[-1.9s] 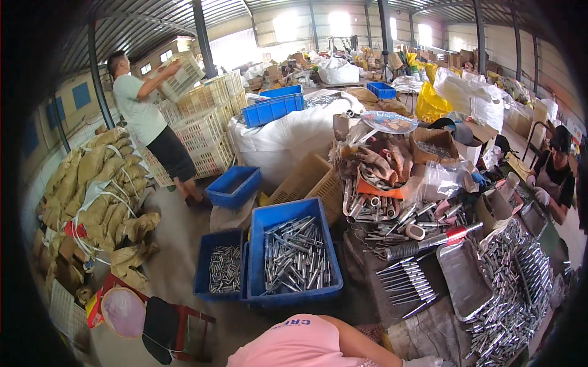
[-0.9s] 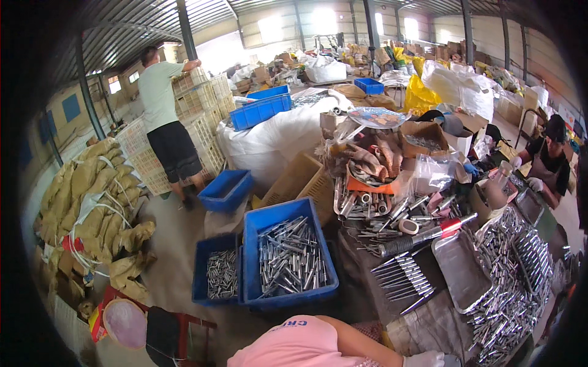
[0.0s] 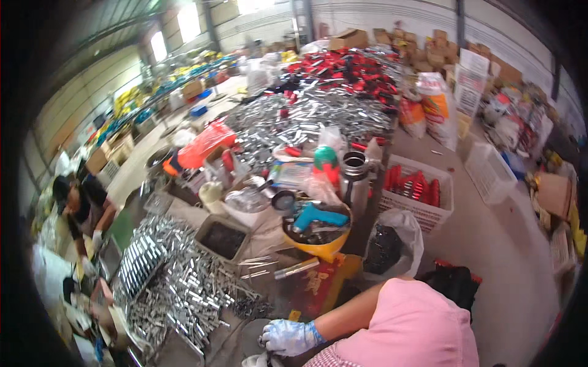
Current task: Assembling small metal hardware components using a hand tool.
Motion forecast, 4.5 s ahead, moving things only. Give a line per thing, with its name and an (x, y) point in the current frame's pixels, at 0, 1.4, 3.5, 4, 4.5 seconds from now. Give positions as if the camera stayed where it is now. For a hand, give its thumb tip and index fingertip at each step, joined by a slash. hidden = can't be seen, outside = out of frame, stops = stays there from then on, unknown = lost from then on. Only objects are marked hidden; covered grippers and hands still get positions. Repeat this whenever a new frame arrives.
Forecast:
right hand: (277, 353)/(274, 348) (270, 353)/(269, 346) (264, 347)/(263, 340) (262, 351)/(259, 344) (268, 357)/(270, 351)

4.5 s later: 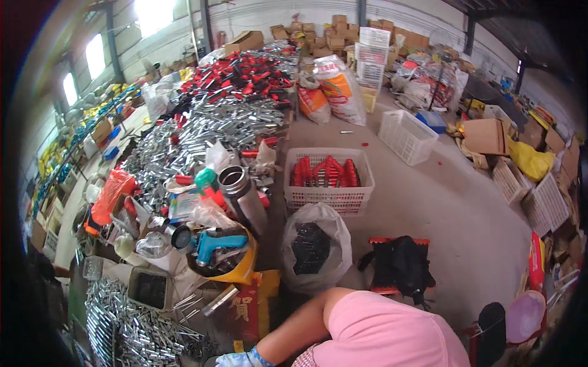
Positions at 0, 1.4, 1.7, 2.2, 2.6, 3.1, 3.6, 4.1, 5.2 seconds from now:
right hand: outside (240, 358)/(235, 355) (245, 357)/(239, 355) (241, 357)/(236, 357) (245, 357)/(239, 359) (246, 354)/(240, 355) (243, 355)/(239, 356) (241, 364)/(237, 366) (241, 354)/(236, 358)

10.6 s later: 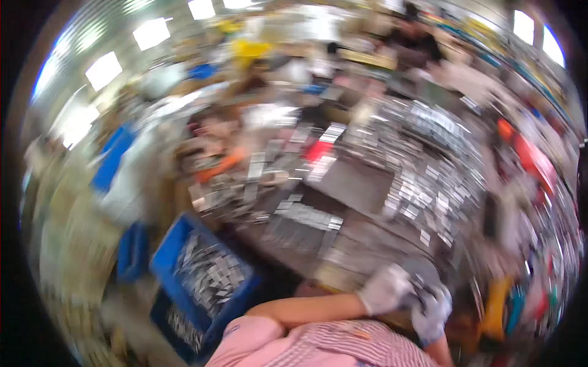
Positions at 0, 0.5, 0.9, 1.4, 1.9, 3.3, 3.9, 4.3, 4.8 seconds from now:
thick metal punch tool: hidden (481, 294) (481, 292) (425, 305) (463, 301) hidden hidden hidden (483, 291)
metal cylinder with fitted rod: hidden (419, 296) (416, 294) (411, 293) (418, 293) (385, 264) hidden hidden hidden
left hand: (406, 295)/(405, 292) (403, 296)/(406, 291) (403, 296)/(405, 292) (400, 297)/(405, 293) (404, 298)/(410, 288) (392, 273)/(391, 260) (354, 221)/(355, 221) (343, 221)/(342, 221) (338, 221)/(331, 215)
right hand: (420, 302)/(422, 292) (459, 321)/(485, 302) (470, 310)/(491, 289) (415, 328)/(432, 302) (452, 318)/(471, 297) (399, 288)/(399, 282) (391, 286)/(387, 272) (388, 293)/(383, 280) (380, 302)/(381, 287)

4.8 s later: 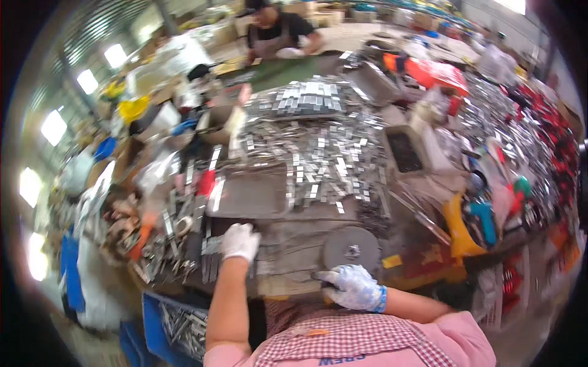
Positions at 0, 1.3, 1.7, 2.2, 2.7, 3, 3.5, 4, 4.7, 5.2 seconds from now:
small silver metal cylinder: hidden (322, 209) (343, 256) (346, 273) (354, 276) (346, 270) (347, 272) (345, 269) (338, 268) (332, 268)
thin metal rod: hidden hidden (357, 259) (359, 273) (364, 277) (367, 269) (367, 269) hidden hidden (355, 277)
left hand: (256, 235)/(249, 233) (323, 212)/(319, 203) (335, 255)/(335, 251) (339, 281)/(343, 271) (346, 284)/(350, 276) (342, 279)/(344, 272) (344, 276)/(344, 272) (345, 277)/(347, 270) (345, 276)/(347, 270) (340, 271)/(338, 267)
right hand: (326, 290)/(320, 276) (402, 216)/(401, 210) (367, 263)/(362, 254) (369, 279)/(364, 270) (369, 282)/(365, 277) (383, 258)/(383, 246) (392, 233)/(393, 228) (358, 279)/(354, 269) (360, 284)/(360, 276) (351, 282)/(349, 275)

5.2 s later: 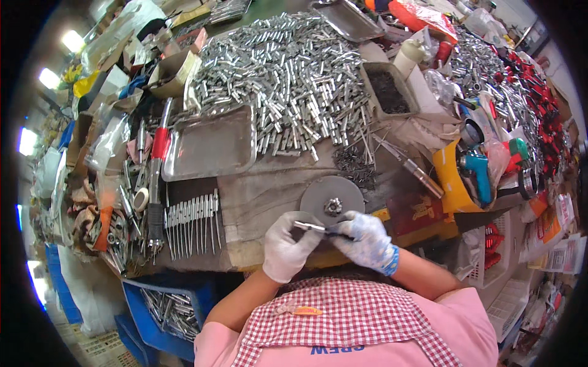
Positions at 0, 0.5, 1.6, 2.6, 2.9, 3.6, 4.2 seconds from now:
small silver metal cylinder: (310, 227) (203, 193) (223, 199) stops
thin metal rod: (338, 235) hidden (223, 228) stops
small silver metal cylinder: hidden hidden (314, 182) (339, 229) (327, 229) (333, 227) hidden
thin metal rod: hidden hidden (371, 211) (353, 229) (353, 225) (355, 220) hidden
left hand: (320, 229)/(317, 224) (209, 198)/(202, 192) (298, 186)/(308, 179) (332, 237)/(335, 228) (321, 234)/(322, 229) (328, 231)/(329, 226) (327, 232)/(327, 226)
right hand: (333, 240)/(330, 232) (391, 145)/(395, 140) (386, 216)/(378, 207) (364, 230)/(359, 220) (371, 202)/(372, 194) (376, 207)/(374, 195) (314, 201)/(317, 194)

